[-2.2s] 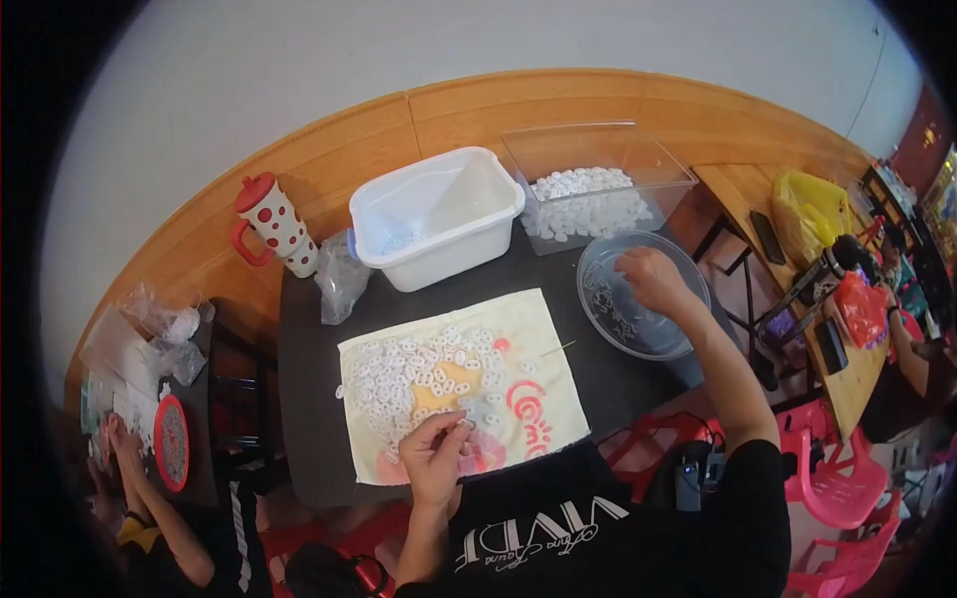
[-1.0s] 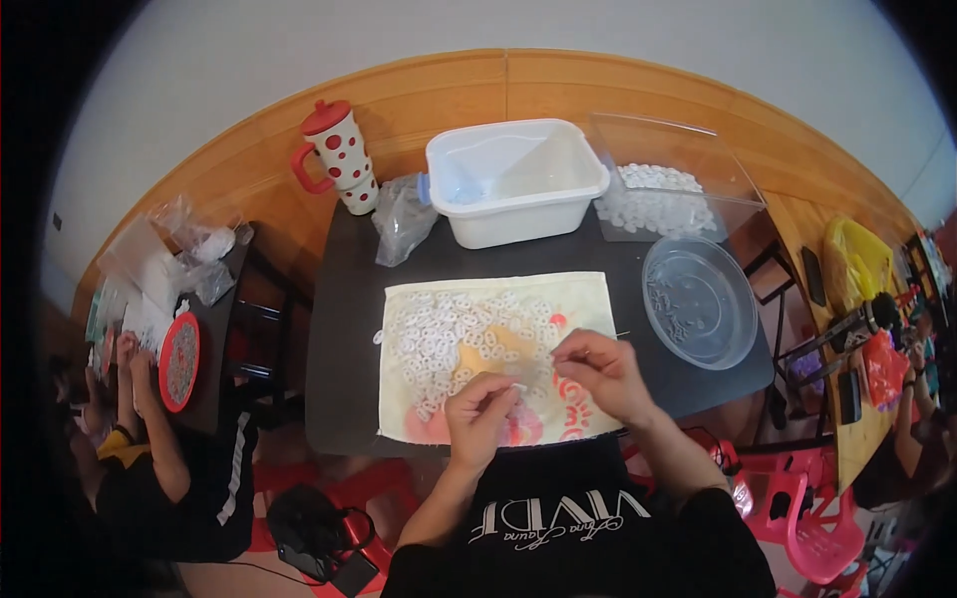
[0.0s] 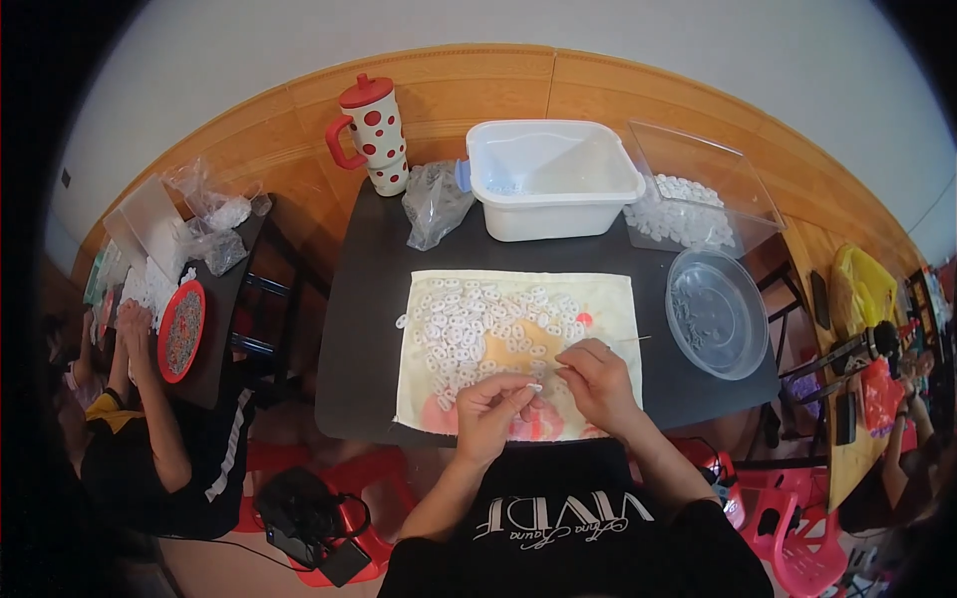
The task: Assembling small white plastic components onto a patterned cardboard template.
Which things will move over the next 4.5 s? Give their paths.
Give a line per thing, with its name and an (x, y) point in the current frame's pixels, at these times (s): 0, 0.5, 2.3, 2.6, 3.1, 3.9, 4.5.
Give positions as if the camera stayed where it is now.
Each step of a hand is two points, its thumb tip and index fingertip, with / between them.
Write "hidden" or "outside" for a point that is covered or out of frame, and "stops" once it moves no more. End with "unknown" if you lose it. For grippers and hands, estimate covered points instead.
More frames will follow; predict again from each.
tiny metal pin: (555, 369) (535, 386) hidden hidden hidden hidden hidden
right hand: (566, 372)/(561, 361) (551, 389)/(543, 380) (547, 400)/(533, 386) (547, 394)/(534, 384) (565, 387)/(565, 375) (558, 388)/(560, 375) (557, 388)/(556, 382)

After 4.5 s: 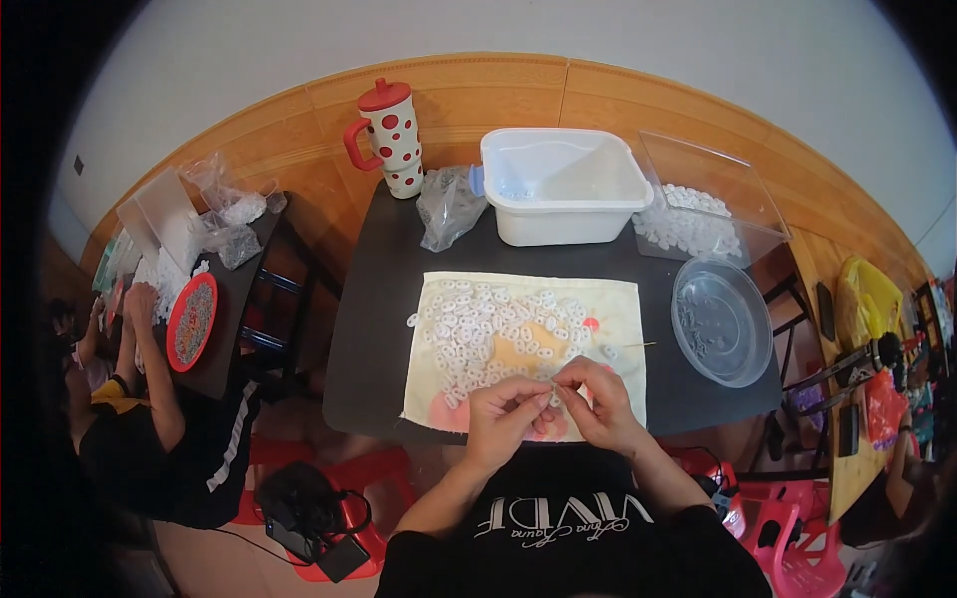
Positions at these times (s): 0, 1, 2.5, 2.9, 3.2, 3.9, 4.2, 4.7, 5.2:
small white plastic piece: hidden hidden (574, 383) (570, 372) (558, 380) (553, 388) (557, 390) (550, 393) hidden
left hand: (545, 397)/(551, 388) (542, 391)/(545, 383) (529, 397)/(532, 374) (532, 399)/(536, 377) (543, 407)/(548, 377) (542, 401)/(544, 377) (546, 404)/(547, 378) (543, 404)/(550, 379) (545, 411)/(550, 395)
right hand: (562, 389)/(561, 383) (558, 396)/(569, 362) (577, 389)/(570, 384) (577, 376)/(565, 362) (568, 385)/(555, 371) (564, 397)/(552, 380) (565, 402)/(554, 382) (568, 404)/(553, 396) (566, 414)/(554, 404)

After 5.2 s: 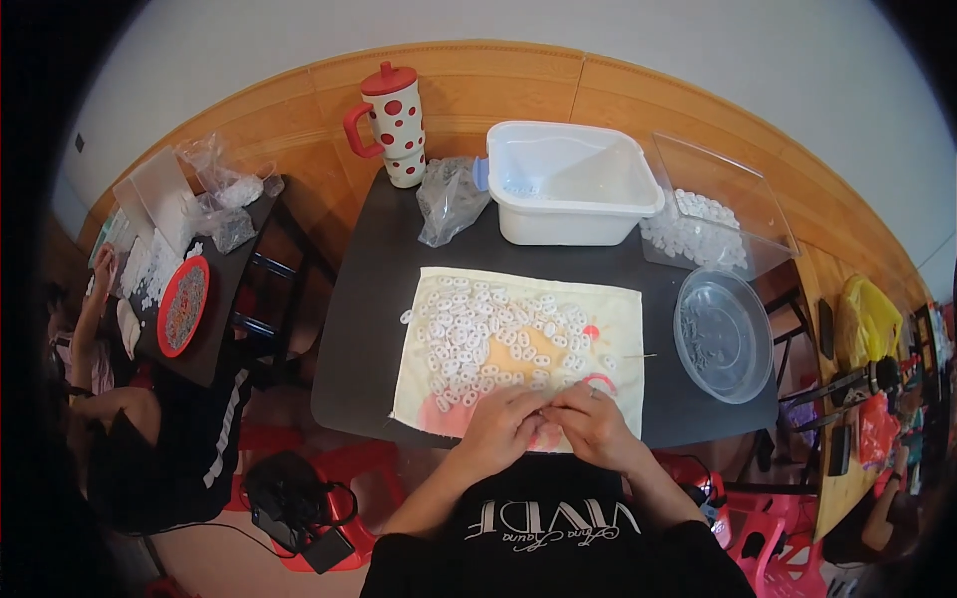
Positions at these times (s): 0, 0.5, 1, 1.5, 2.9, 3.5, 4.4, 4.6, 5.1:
left hand: (538, 418)/(545, 402) (533, 419)/(537, 410) (534, 420)/(538, 410) (537, 418)/(542, 401) (528, 421)/(531, 409) (508, 361)/(518, 349) (525, 318)/(526, 312) (529, 317)/(530, 311) (531, 399)/(541, 382)
right hand: (560, 422)/(549, 412) (562, 429)/(548, 419) (560, 429)/(552, 423) (737, 218)/(737, 217) (665, 371)/(663, 360) (690, 352)/(683, 332) (657, 379)/(656, 373) (602, 406)/(595, 397) (566, 399)/(561, 393)

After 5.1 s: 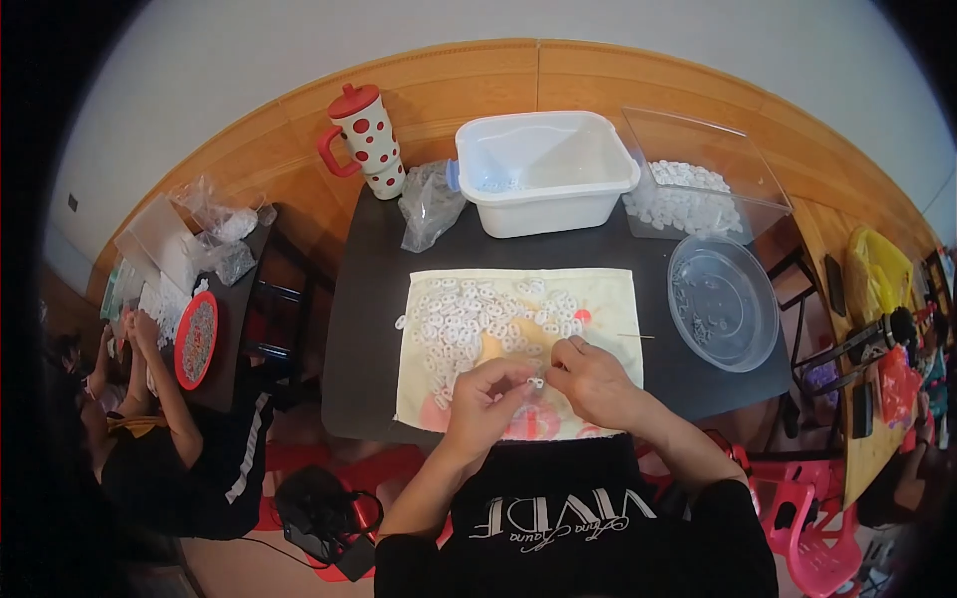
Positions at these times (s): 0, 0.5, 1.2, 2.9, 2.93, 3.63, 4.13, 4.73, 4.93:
small white plastic piece: hidden hidden hidden hidden hidden (579, 385) (546, 382) stops
right hand: (565, 386)/(560, 380) (562, 377)/(557, 370) (550, 385)/(547, 384) (584, 397)/(581, 389) (584, 397)/(580, 389) (586, 390)/(585, 382) (556, 382)/(555, 377) (557, 392)/(551, 383) (558, 391)/(552, 383)

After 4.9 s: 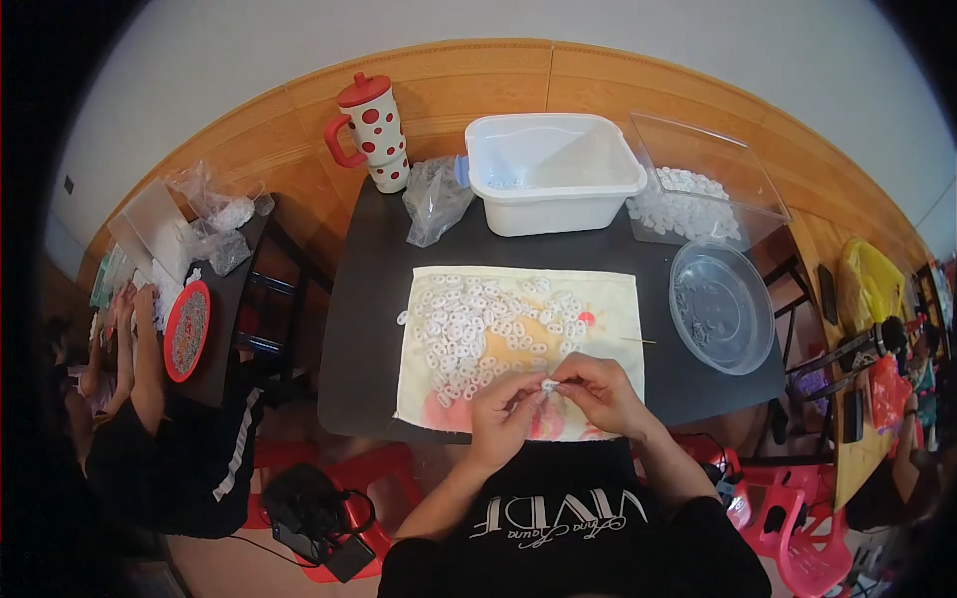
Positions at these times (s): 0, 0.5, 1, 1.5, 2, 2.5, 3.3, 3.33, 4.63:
left hand: (539, 395)/(543, 375) (540, 395)/(547, 377) (536, 403)/(542, 384) (530, 405)/(534, 401) (531, 408)/(530, 407) (529, 403)/(538, 395) (400, 316)/(406, 303) (400, 322)/(407, 308) (406, 298)/(418, 280)
right hand: (561, 390)/(556, 381) (563, 391)/(558, 385) (562, 396)/(554, 392) (556, 409)/(551, 404) (559, 412)/(551, 407) (563, 401)/(553, 396) (643, 302)/(628, 289) (637, 315)/(621, 299) (599, 319)/(585, 297)

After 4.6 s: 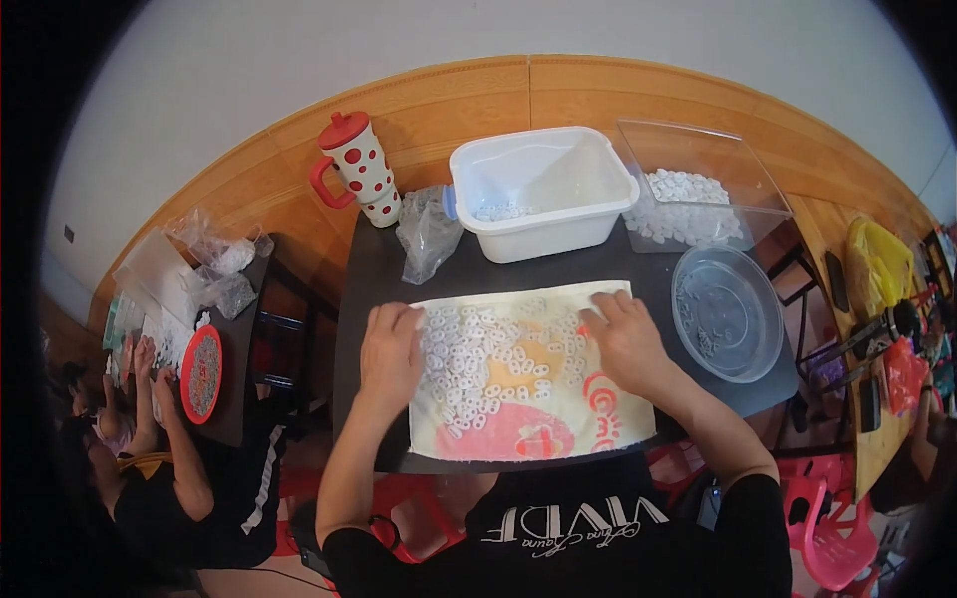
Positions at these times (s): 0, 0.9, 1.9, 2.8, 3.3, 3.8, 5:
left hand: (410, 332)/(420, 315) (513, 430)/(516, 418) (567, 417)/(573, 404) (578, 419)/(581, 406) (577, 420)/(579, 410) (573, 414)/(578, 407) (573, 426)/(583, 425)
right hand: (604, 338)/(588, 317) (535, 348)/(535, 335) (697, 297)/(692, 291) (629, 365)/(624, 359) (607, 376)/(595, 368) (592, 408)/(587, 402) (602, 429)/(580, 428)

